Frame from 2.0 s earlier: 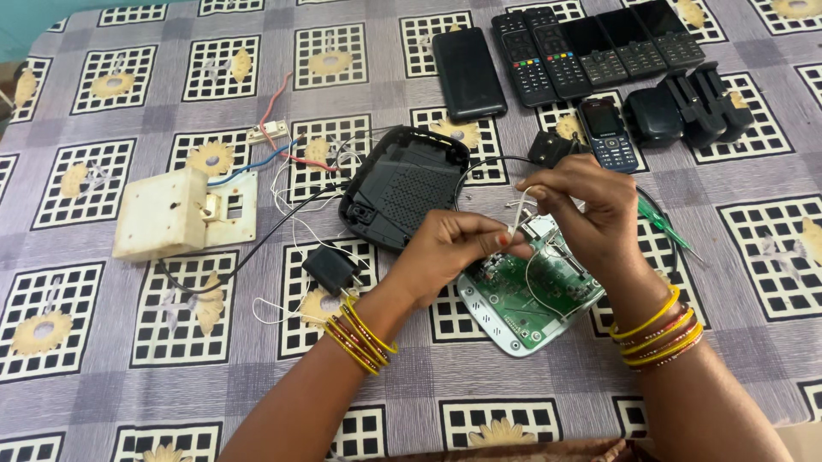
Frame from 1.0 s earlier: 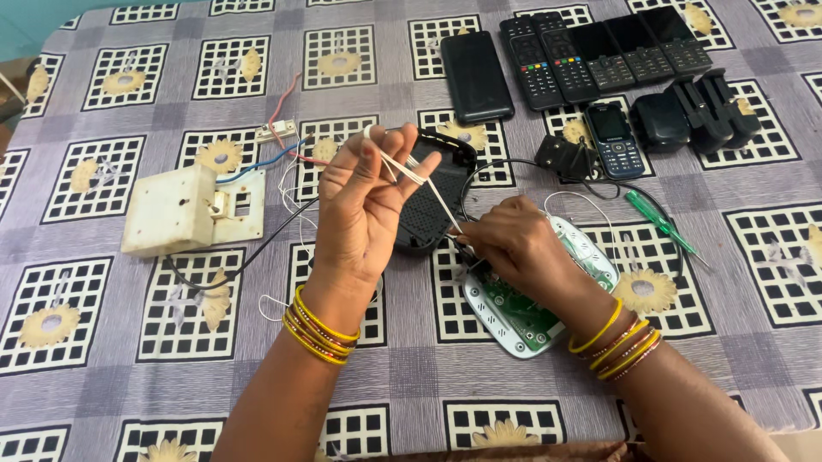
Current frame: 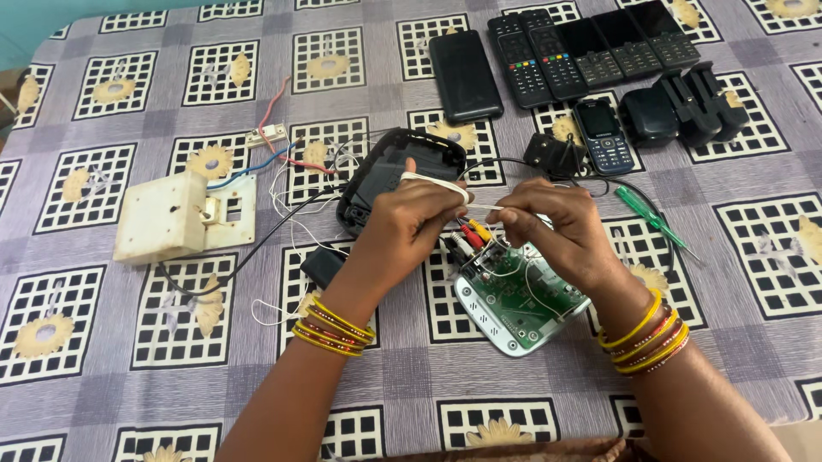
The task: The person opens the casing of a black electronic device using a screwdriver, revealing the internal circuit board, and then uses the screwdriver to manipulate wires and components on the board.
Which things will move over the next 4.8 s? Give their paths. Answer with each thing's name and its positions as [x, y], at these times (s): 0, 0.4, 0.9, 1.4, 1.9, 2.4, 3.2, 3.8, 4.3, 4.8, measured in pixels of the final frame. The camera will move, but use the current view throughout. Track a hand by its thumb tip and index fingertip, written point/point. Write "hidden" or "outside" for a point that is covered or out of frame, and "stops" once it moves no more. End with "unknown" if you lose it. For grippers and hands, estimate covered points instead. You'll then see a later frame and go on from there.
thin white wire: [443, 185] [498, 223] [396, 175] [370, 158] [431, 179] [488, 230] [369, 155] [437, 183] [482, 214] [438, 192]
left hand: [460, 213]/[464, 198] [480, 245]/[495, 237] [352, 176]/[364, 176] [344, 151]/[352, 144] [447, 210]/[454, 194] [468, 247]/[482, 246] [348, 157]/[355, 152] [453, 212]/[456, 200] [470, 227]/[487, 233] [420, 171]/[437, 171]
right hand: [503, 214]/[494, 219] [523, 201]/[511, 206] [491, 206]/[477, 209] [457, 258]/[443, 246] [490, 224]/[482, 224] [508, 207]/[499, 209] [461, 258]/[453, 250] [491, 222]/[483, 230] [509, 199]/[500, 202] [470, 242]/[464, 247]

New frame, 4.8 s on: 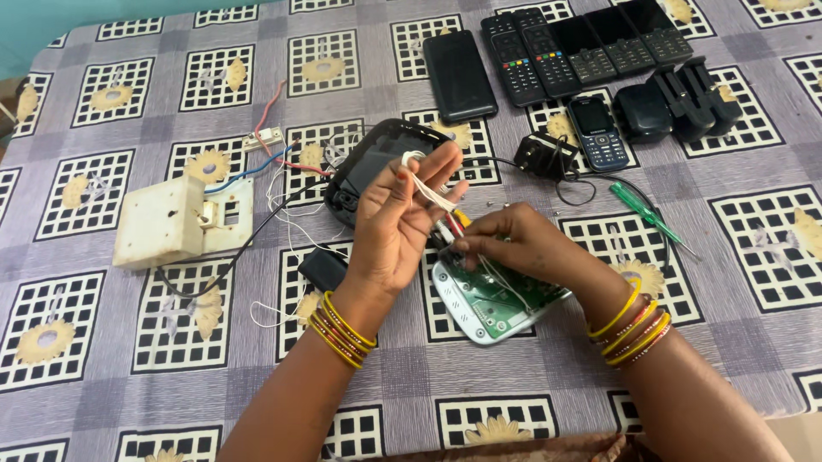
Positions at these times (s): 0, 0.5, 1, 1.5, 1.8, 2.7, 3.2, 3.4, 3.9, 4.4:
thin white wire: [430, 193] [483, 230] [510, 284] [518, 276] [525, 273] [517, 292] [519, 289] [523, 287] stops
left hand: [411, 172]/[428, 172] [499, 259]/[496, 253] [506, 294]/[503, 290] [512, 269]/[514, 281] [517, 268]/[522, 282] [510, 277]/[509, 263] [497, 274]/[513, 269] [518, 286]/[508, 276] [511, 299]/[503, 278] [522, 298]/[512, 278]
right hand: [464, 242]/[458, 247] [513, 285]/[518, 283] [531, 293]/[522, 287] [535, 284]/[525, 272] [534, 292]/[521, 274] [522, 263]/[543, 283] [529, 271]/[554, 270] [532, 259]/[540, 265] [522, 239]/[532, 246] [520, 189]/[524, 177]

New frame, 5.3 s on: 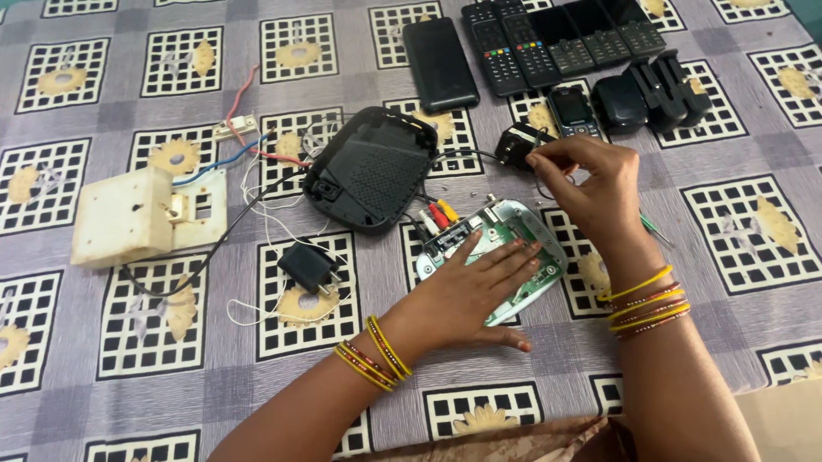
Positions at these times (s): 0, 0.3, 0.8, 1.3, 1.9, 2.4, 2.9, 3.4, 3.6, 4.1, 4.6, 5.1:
white device base with green circuit board: [493, 262] [497, 262] [504, 264] [496, 263] [490, 253] [478, 264] [469, 267] stops
green screwdriver: [650, 226] [650, 226] [650, 226] [602, 167] [622, 187] [519, 146] [491, 157] [480, 167] [480, 170] [480, 170] [480, 171] [491, 140]
left hand: [526, 353]/[537, 261] [524, 368]/[536, 263] [501, 292]/[507, 216] [447, 262]/[447, 216] [441, 245]/[439, 225] [422, 240]/[433, 227] [408, 238]/[429, 228] [417, 237]/[427, 227] stops
right hand: [534, 157]/[538, 150] [532, 162]/[538, 154] [524, 182]/[526, 170] [570, 182]/[572, 164] [619, 196]/[628, 155] [562, 165]/[564, 151] [523, 193]/[525, 178] [511, 208]/[514, 189] [510, 211]/[513, 193] [508, 212]/[511, 195] [508, 209]/[518, 193] [535, 172]/[530, 153]

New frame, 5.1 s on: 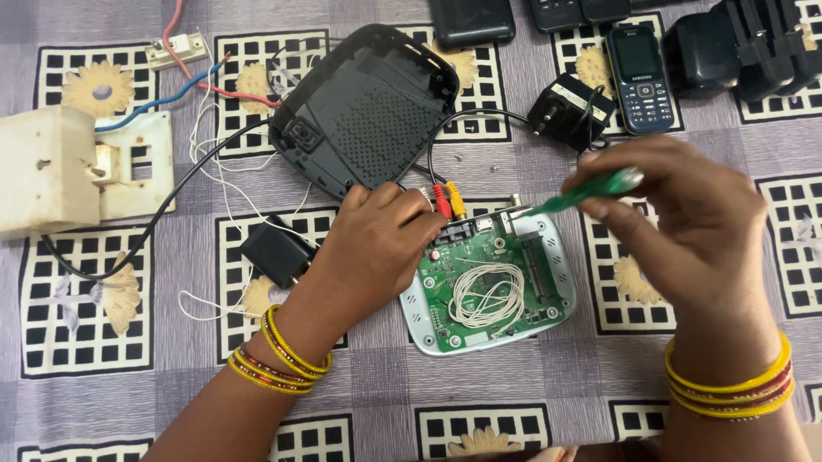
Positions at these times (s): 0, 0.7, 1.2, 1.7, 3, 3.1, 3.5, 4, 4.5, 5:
green screwdriver: [575, 196] [531, 230] [528, 244] [559, 221] [542, 269] [542, 270] [547, 270] [545, 274] [551, 272] [503, 258]
right hand: [603, 190]/[603, 161] [551, 236]/[540, 215] [539, 255]/[528, 230] [556, 229]/[558, 197] [536, 282]/[532, 248] [536, 283]/[532, 248] [540, 287]/[537, 256] [539, 298]/[532, 268] [554, 286]/[548, 258] [536, 267]/[525, 249]

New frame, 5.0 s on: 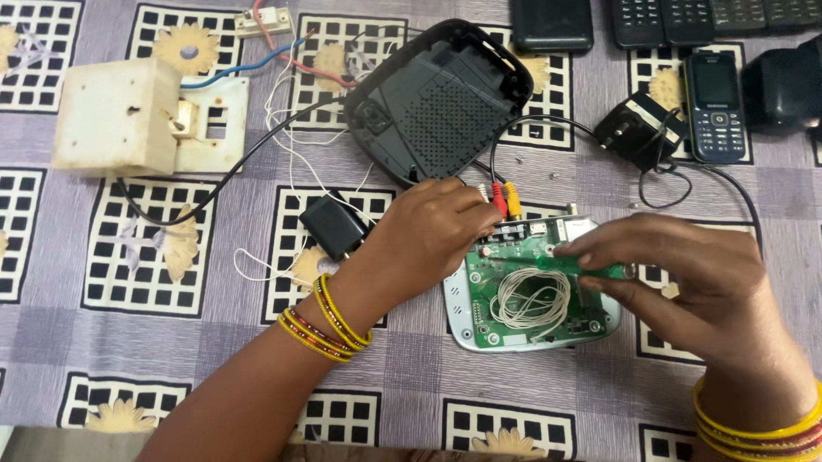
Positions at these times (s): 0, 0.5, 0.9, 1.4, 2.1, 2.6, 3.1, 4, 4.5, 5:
green screwdriver: [565, 264] [552, 282] [534, 284] [527, 279] [559, 284] [540, 275] [534, 275] [537, 270] [542, 257] [529, 243]
left hand: [480, 233]/[496, 217] [480, 231]/[493, 218] [484, 230]/[493, 219] [487, 228]/[495, 216] [544, 304]/[567, 290] [545, 280]/[559, 271] [554, 275]/[556, 263] [549, 292]/[580, 271] [555, 276]/[569, 266] [546, 270]/[552, 250]
right hand: [597, 279]/[591, 259] [602, 297]/[585, 281] [584, 305]/[569, 287] [552, 301]/[550, 264] [556, 280]/[593, 261] [529, 287]/[571, 230] [525, 287]/[553, 209] [522, 286]/[527, 257] [542, 276]/[544, 239] [539, 278]/[548, 237]

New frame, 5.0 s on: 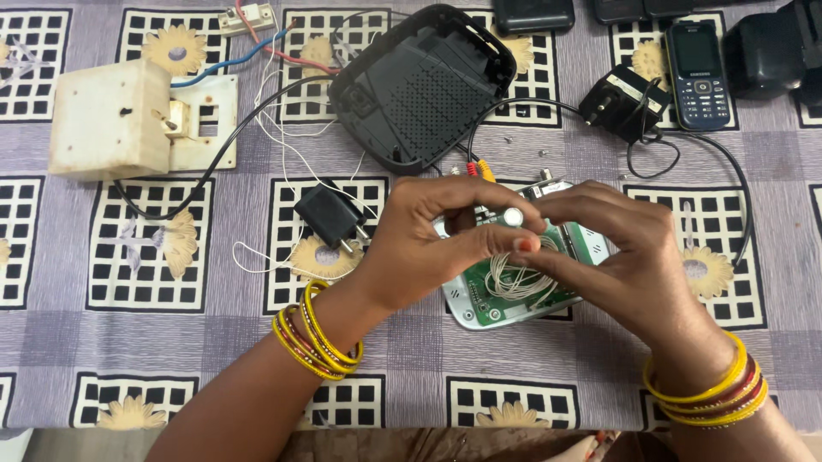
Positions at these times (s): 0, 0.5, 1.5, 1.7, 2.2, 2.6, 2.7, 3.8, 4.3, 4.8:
green screwdriver: [509, 222] [549, 213] [528, 225] [522, 228] [535, 220] [535, 222] [531, 220] [529, 225] stops
left hand: [524, 246]/[530, 226] [496, 201]/[506, 176] [447, 216]/[462, 201] stops
right hand: [523, 258]/[530, 216] [545, 228]/[551, 205] [527, 238]/[531, 212] [529, 242]/[530, 215] [549, 226]/[558, 213] [546, 233]/[556, 224] [543, 232]/[554, 222] [539, 240]/[554, 226] [540, 244]/[554, 226] [537, 243]/[548, 231]

